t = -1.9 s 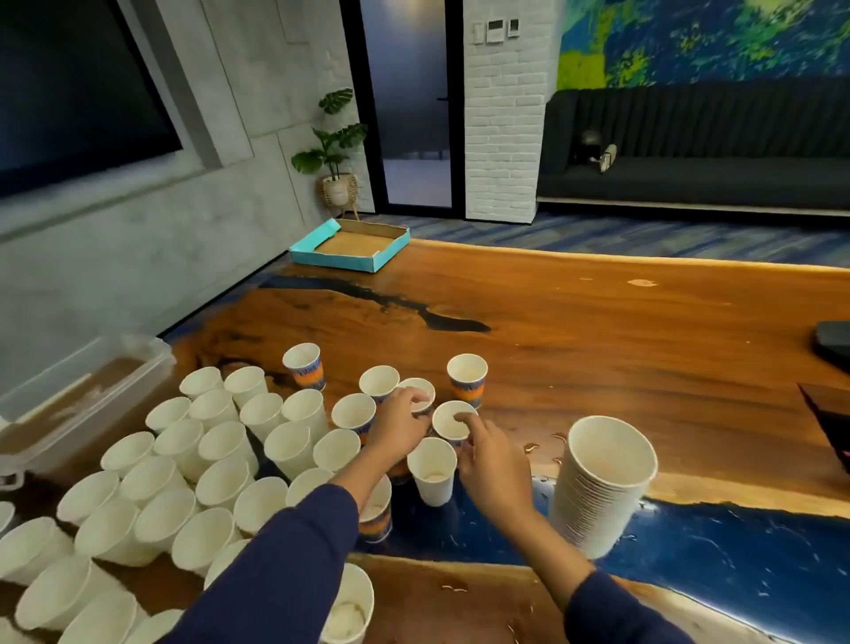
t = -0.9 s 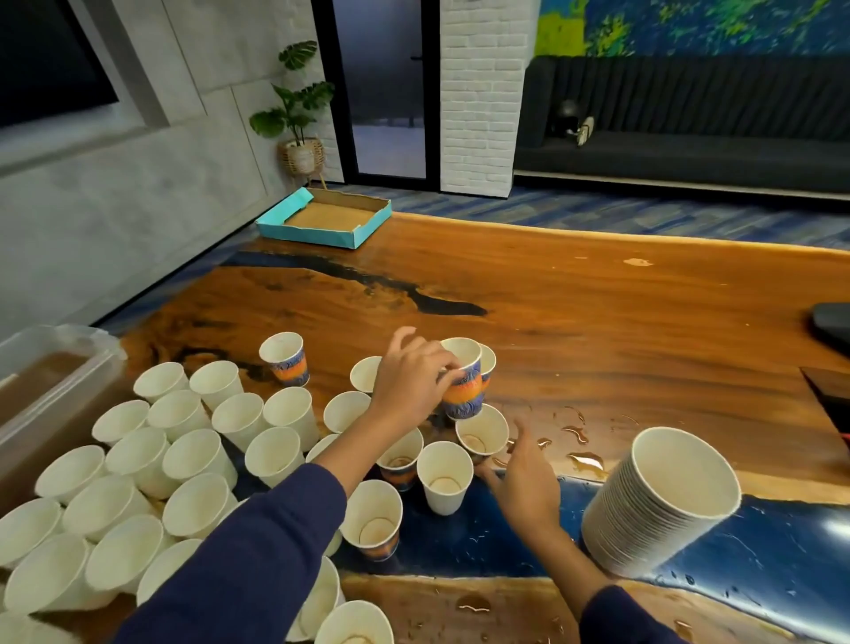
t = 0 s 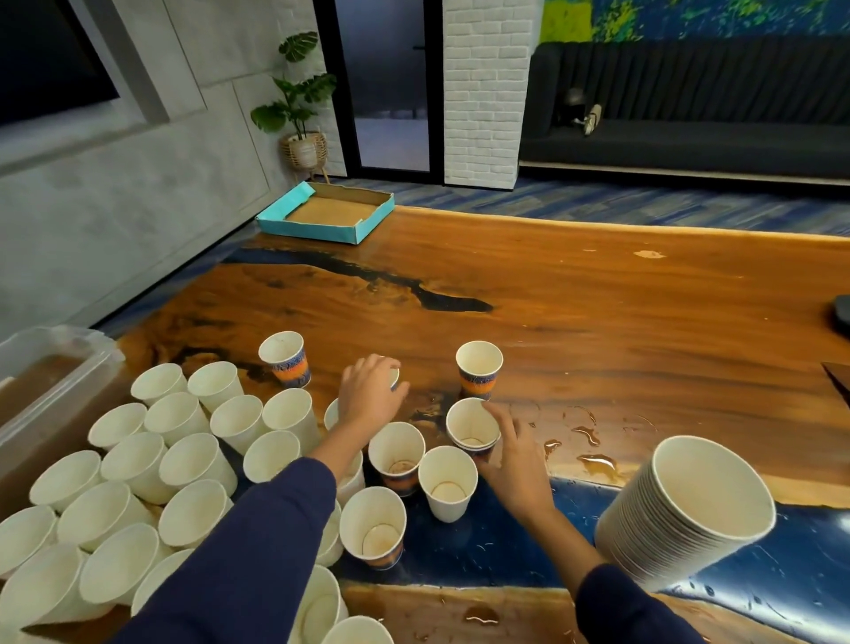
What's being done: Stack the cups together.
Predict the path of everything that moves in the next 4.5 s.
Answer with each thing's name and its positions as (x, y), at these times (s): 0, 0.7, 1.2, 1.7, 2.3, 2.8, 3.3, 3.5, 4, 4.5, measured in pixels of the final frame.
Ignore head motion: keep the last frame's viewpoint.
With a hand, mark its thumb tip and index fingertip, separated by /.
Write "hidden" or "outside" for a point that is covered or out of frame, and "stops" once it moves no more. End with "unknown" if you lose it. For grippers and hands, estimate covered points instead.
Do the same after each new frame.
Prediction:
blue and orange paper cup: (473, 429) (468, 435) (470, 436) (458, 419) (461, 425) (470, 421) (486, 434) (487, 432) (619, 382) (805, 494)
blue and orange paper cup: (386, 377) (444, 352) (467, 409) (456, 392) hidden hidden hidden hidden hidden hidden
blue and orange paper cup: (333, 416) (333, 416) (333, 416) (359, 408) (450, 371) (467, 390) (482, 404) hidden hidden hidden
blue and orange paper cup: (397, 458) (397, 458) (397, 458) (397, 458) (397, 458) (396, 458) (414, 364) (463, 351) (611, 302) (756, 375)
left hand: (409, 376)/(398, 357) (438, 338)/(432, 329) (461, 403)/(462, 384) (381, 417)/(356, 383) (473, 357)/(453, 318) (405, 395)/(394, 383) (379, 350)/(384, 338) (427, 328)/(432, 309) (679, 304)/(625, 222) outside/(813, 312)
right hand: (460, 453)/(485, 400) (440, 449)/(475, 411) (444, 441)/(473, 408) (443, 424)/(467, 384) (440, 420)/(467, 386) (444, 425)/(481, 395) (469, 442)/(500, 413) (460, 436)/(498, 407) (551, 386)/(665, 304) (717, 491)/outside

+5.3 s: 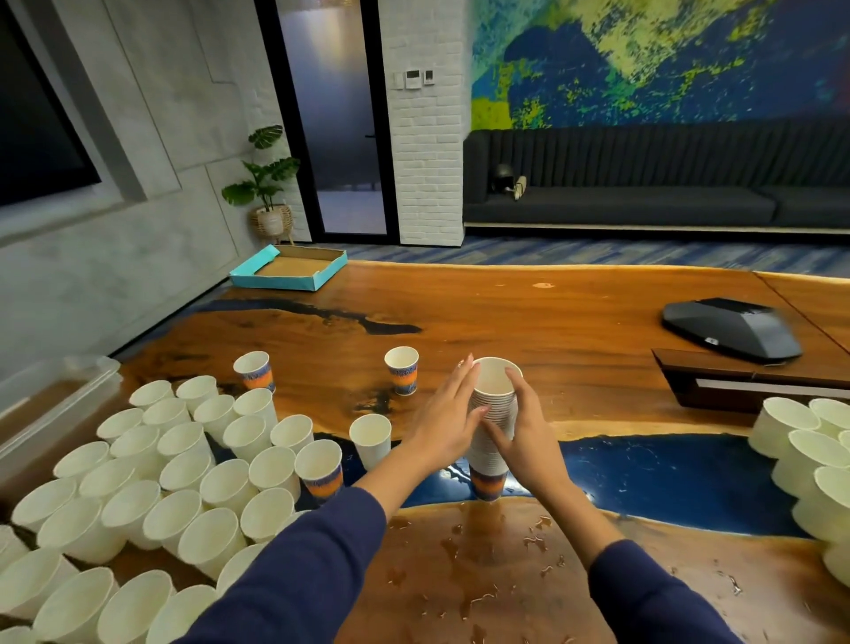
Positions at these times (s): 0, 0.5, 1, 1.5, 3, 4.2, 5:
blue and orange paper cup: (402, 370) (402, 370) (401, 366) (414, 373) (354, 360) (500, 348) (491, 372)
blue and orange paper cup: (255, 372) (255, 372) (255, 372) (255, 372) (296, 334) (388, 360) (383, 380)
left hand: (486, 404)/(478, 356) (420, 356)/(428, 327) (392, 373)/(390, 350) (399, 371)/(403, 369) (293, 331)/(289, 320) (371, 357)/(373, 344) (366, 368)/(364, 358)
right hand: (481, 416)/(508, 368) (445, 363)/(447, 322) (410, 391)/(421, 360) (402, 389)/(419, 355) (339, 370)/(366, 334) (480, 373)/(521, 317) (473, 366)/(508, 324)

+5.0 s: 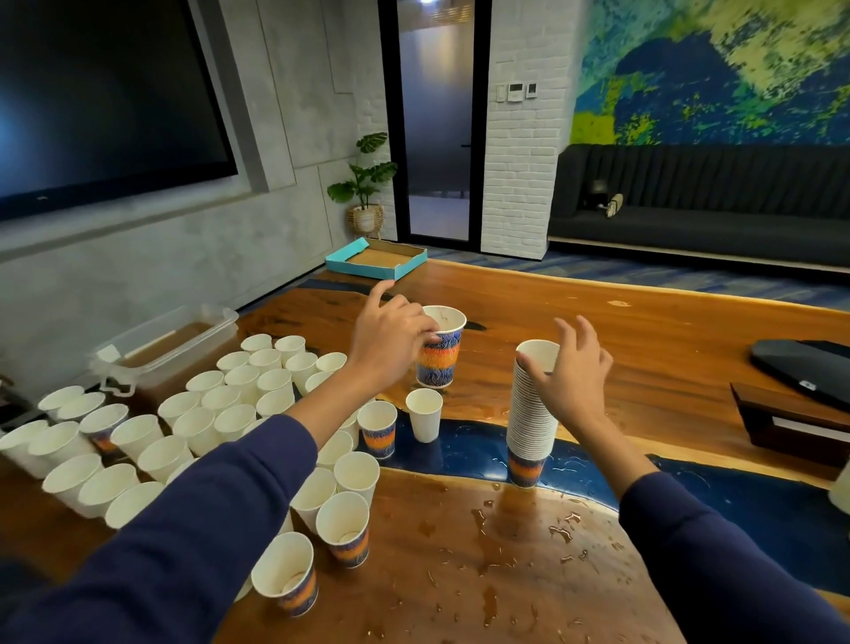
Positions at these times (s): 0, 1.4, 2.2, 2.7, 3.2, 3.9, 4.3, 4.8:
blue and orange paper cup: (440, 345) (179, 332) (162, 331) (142, 335) (142, 335) (178, 317) (264, 318) (450, 287)
left hand: (427, 332)/(427, 324) (117, 361)/(123, 352) (123, 377)/(135, 355) (121, 381)/(136, 356) (120, 381)/(135, 356) (177, 333)/(161, 316) (275, 322)/(260, 287) (469, 295)/(451, 249)
right hand: (520, 348)/(559, 318) (166, 355)/(195, 317) (168, 346)/(170, 309) (158, 343)/(142, 310) (159, 343)/(127, 322) (171, 341)/(198, 306) (254, 343)/(283, 304) (436, 310)/(476, 251)

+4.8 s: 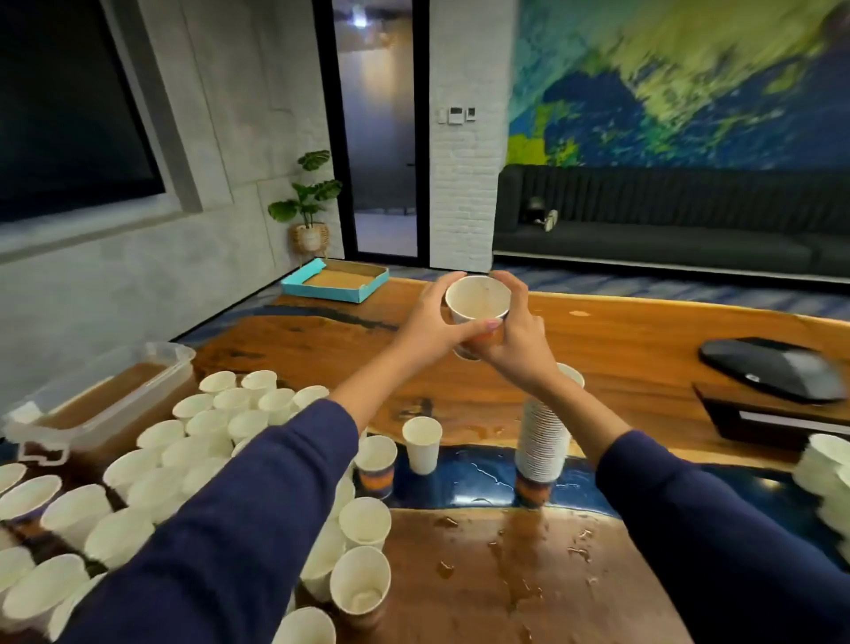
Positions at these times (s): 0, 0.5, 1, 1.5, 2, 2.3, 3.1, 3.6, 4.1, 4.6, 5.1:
blue and orange paper cup: (477, 313) (566, 358) (554, 385) hidden hidden hidden hidden hidden hidden hidden hidden
blue and orange paper cup: (305, 628) (305, 628) (305, 628) (305, 628) outside outside outside (383, 605) (533, 365) (565, 364) hidden
blue and orange paper cup: (360, 586) (360, 586) (360, 586) (360, 586) (362, 591) (372, 596) (323, 640) (383, 558) (532, 330) (560, 331) (551, 373)
left hand: (495, 321)/(465, 273) (591, 375)/(554, 322) (577, 399)/(536, 356) (492, 418)/(484, 380) outside/(345, 569) outside/(333, 589) outside/(313, 625) (410, 601)/(371, 533) (550, 375)/(519, 321) (589, 353)/(546, 297) (572, 385)/(541, 347)
right hand: (458, 338)/(494, 274) (554, 381)/(578, 325) (546, 406)/(563, 356) (485, 422)/(488, 348) (375, 606)/(359, 567) (374, 602)/(362, 584) outside (401, 599)/(386, 574) (557, 380)/(551, 359) (575, 356)/(568, 341) (553, 405)/(553, 353)

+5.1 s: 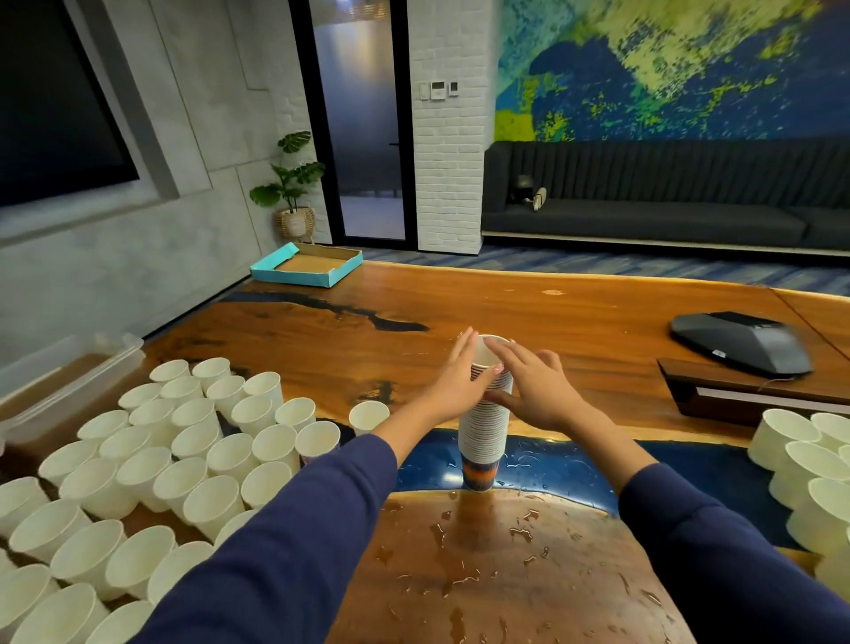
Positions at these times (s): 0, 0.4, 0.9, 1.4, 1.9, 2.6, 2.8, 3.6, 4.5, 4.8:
blue and orange paper cup: outside outside outside outside outside outside outside outside outside (3, 414)
left hand: (500, 365)/(475, 327) (433, 338)/(421, 297) (114, 421)/(110, 397) outside outside outside outside outside outside outside
right hand: (481, 387)/(484, 333) (431, 368)/(416, 305) (157, 447)/(134, 398) (51, 486)/(38, 460) outside outside outside outside outside outside

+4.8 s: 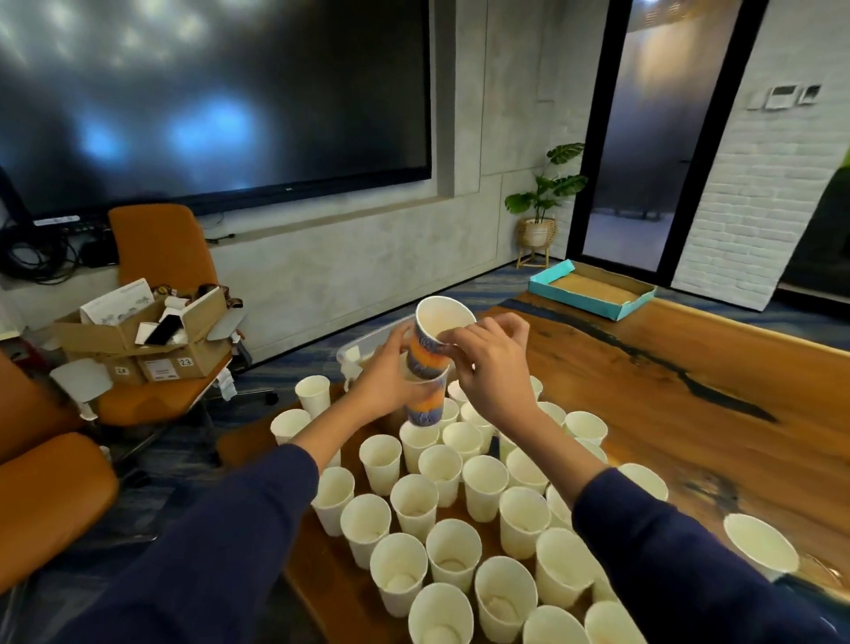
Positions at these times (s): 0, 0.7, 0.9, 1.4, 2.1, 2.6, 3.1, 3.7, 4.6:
blue and orange paper cup: (438, 335) (776, 419) outside outside outside hidden hidden hidden hidden
blue and orange paper cup: (425, 393) (765, 474) outside outside hidden hidden hidden hidden hidden
white paper cup: outside outside outside outside outside outside outside (542, 618) outside
left hand: (445, 382)/(417, 319) (803, 454)/(770, 380) outside outside outside outside/(750, 589) outside/(521, 637) outside outside
right hand: (447, 351)/(442, 340) (837, 469)/(790, 412) outside outside outside outside outside outside outside

